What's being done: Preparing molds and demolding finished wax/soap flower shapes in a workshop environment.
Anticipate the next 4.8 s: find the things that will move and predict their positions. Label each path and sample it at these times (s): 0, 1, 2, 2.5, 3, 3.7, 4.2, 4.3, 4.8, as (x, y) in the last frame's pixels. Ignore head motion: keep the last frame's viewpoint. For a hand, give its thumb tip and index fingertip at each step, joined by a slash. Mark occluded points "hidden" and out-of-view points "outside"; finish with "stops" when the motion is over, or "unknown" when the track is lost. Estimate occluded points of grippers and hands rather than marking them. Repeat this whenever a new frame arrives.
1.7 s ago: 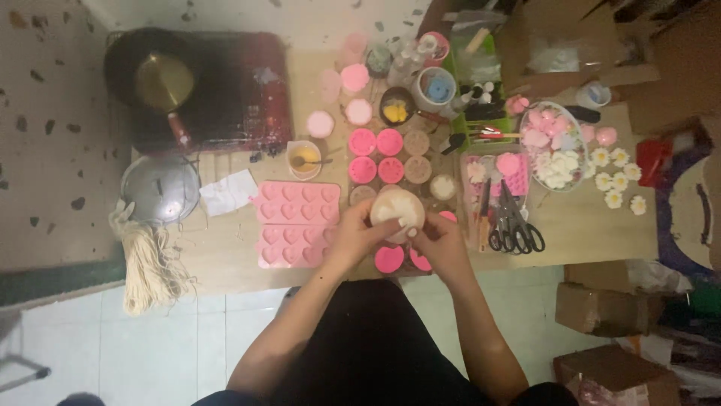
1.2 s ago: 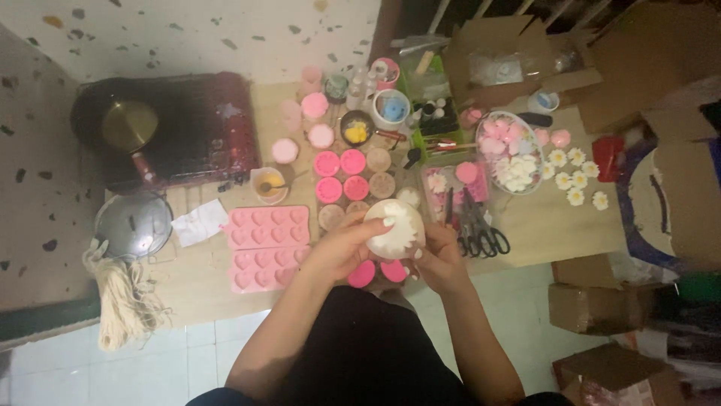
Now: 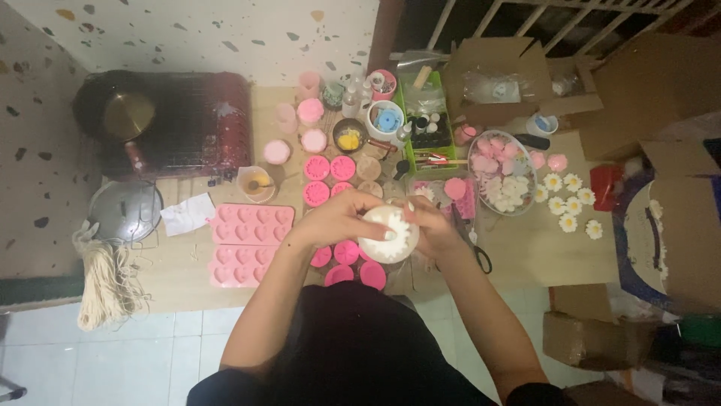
beige round silicone mold: (389, 233) (388, 201) (393, 197) (393, 201) (395, 200) (411, 217) (474, 236) (492, 242) (536, 246)
white wax daisy: (388, 233) (388, 201) (393, 197) (393, 201) (399, 201) (411, 216) (474, 234) (495, 242) (540, 247)
left hand: (385, 237)/(393, 226) (389, 202)/(392, 187) (383, 189)/(393, 187) (386, 191)/(396, 191) (393, 198)/(396, 195) (399, 195)/(409, 202) (455, 232)/(457, 229) (476, 239)/(477, 238) (514, 240)/(511, 243)
right hand: (408, 210)/(392, 202) (412, 200)/(405, 207) (421, 197)/(405, 195) (404, 224)/(399, 208) (402, 226)/(406, 199) (391, 229)/(451, 193) (467, 249)/(520, 210) (491, 254)/(540, 219) (537, 258)/(585, 236)

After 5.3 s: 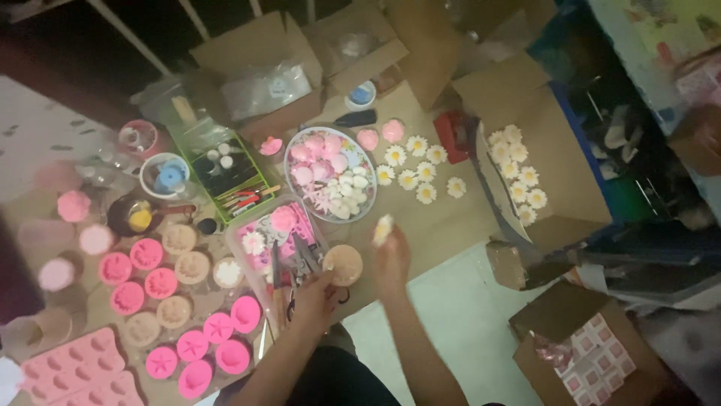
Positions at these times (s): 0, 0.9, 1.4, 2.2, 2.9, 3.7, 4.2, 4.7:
beige round silicone mold: (342, 265) outside outside outside outside outside outside outside
white wax daisy: (383, 230) hidden hidden hidden hidden (401, 175) stops
left hand: (331, 272)/(334, 274) outside outside outside outside outside outside outside
right hand: (387, 236)/(380, 235) (408, 173)/(412, 167) (157, 341)/(143, 340) outside outside outside outside outside

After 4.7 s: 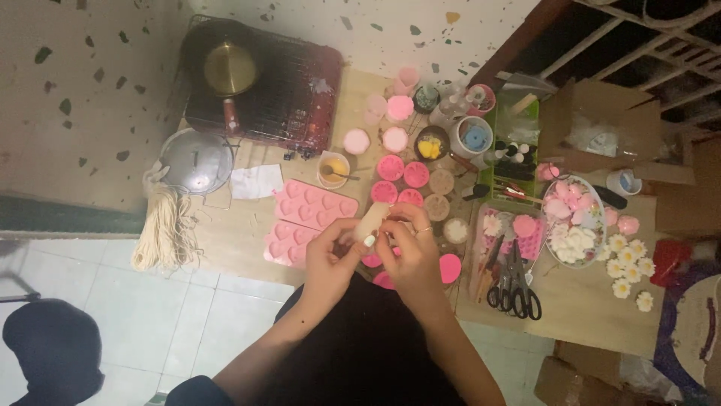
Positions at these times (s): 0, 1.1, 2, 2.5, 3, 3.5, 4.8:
beige round silicone mold: (372, 223) (406, 235) (439, 233) (442, 228) stops
beige round silicone mold: (455, 230) (455, 230) (455, 230) (455, 227) (455, 224) (448, 225) (414, 240)
white wax daisy: (455, 230) (455, 230) (455, 230) (453, 229) (451, 227) (449, 225) (414, 240)
left hand: (369, 241)/(366, 226) (379, 240)/(378, 237) (364, 258)/(362, 248) (325, 269)/(327, 265) (328, 267)/(330, 262) (379, 256)/(382, 251) (419, 243)/(417, 224)
right hand: (378, 235)/(381, 228) (395, 251)/(393, 241) (442, 235)/(442, 229) (439, 224)/(442, 222) (443, 226)/(451, 217) (439, 241)/(457, 212) (427, 252)/(427, 244)

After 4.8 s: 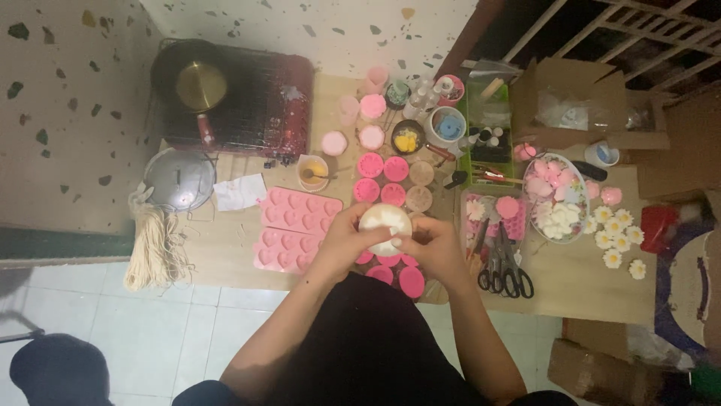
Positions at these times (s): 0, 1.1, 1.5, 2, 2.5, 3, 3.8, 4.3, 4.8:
beige round silicone mold: (385, 229) (394, 231) (399, 235) (391, 228) (388, 223) (389, 222) (393, 230) (396, 226) (405, 234)
white wax daisy: (385, 229) (394, 231) (397, 235) (391, 228) (388, 223) (390, 223) (392, 233) (395, 226) (404, 234)
left hand: (388, 231)/(386, 213) (392, 234)/(401, 220) (389, 228)/(407, 220) (388, 219)/(398, 214) (387, 218)/(392, 209) (387, 215)/(391, 207) (384, 220)/(389, 218) stops
right hand: (400, 240)/(401, 233) (424, 230)/(411, 230) (422, 245)/(408, 243) (407, 246)/(402, 238) (399, 243)/(397, 232) (396, 247)/(395, 232) (401, 254)/(398, 244) (396, 253)/(420, 217) (387, 253)/(423, 217)

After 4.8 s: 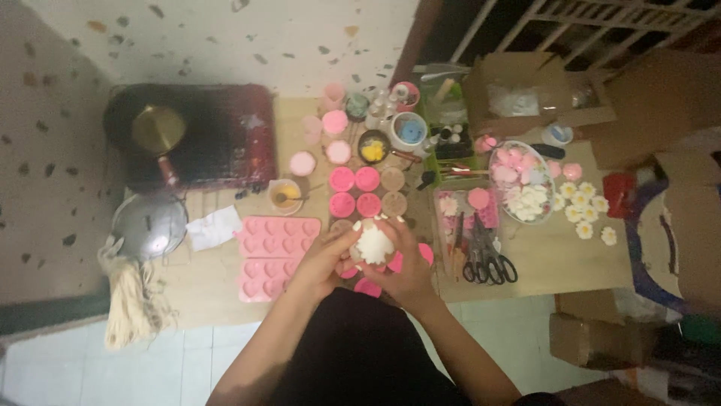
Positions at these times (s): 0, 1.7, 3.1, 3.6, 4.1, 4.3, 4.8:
beige round silicone mold: (373, 244) (270, 268) (159, 337) (154, 277) (168, 261) (170, 261) (178, 260)
left hand: (357, 229)/(362, 227) (299, 298)/(289, 288) (139, 355)/(148, 347) (130, 290)/(142, 279) (151, 272)/(165, 261) (153, 272)/(166, 261) (169, 275)/(170, 261)
right hand: (359, 265)/(385, 224) (611, 222)/(608, 231) (218, 281)/(218, 275) (194, 267)/(188, 261) (185, 271)/(179, 262) (186, 271)/(182, 262) (181, 275)/(182, 268)

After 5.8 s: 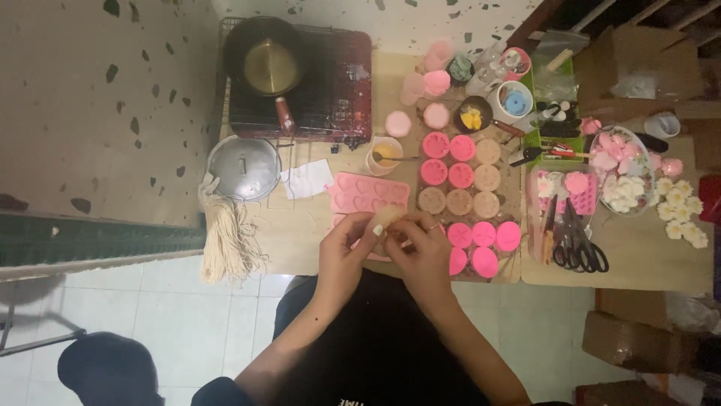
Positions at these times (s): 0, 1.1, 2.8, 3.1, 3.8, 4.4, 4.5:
beige round silicone mold: (389, 222) (449, 225) (523, 180) (527, 188) stops
left hand: (377, 230)/(379, 218) (427, 220)/(429, 216) unknown
right hand: (387, 236)/(390, 227) (470, 240)/(472, 227) (510, 185)/(517, 166) (554, 220)/(557, 215) (535, 235)/(537, 237) (542, 245)/(548, 248) (538, 255)/(545, 255)

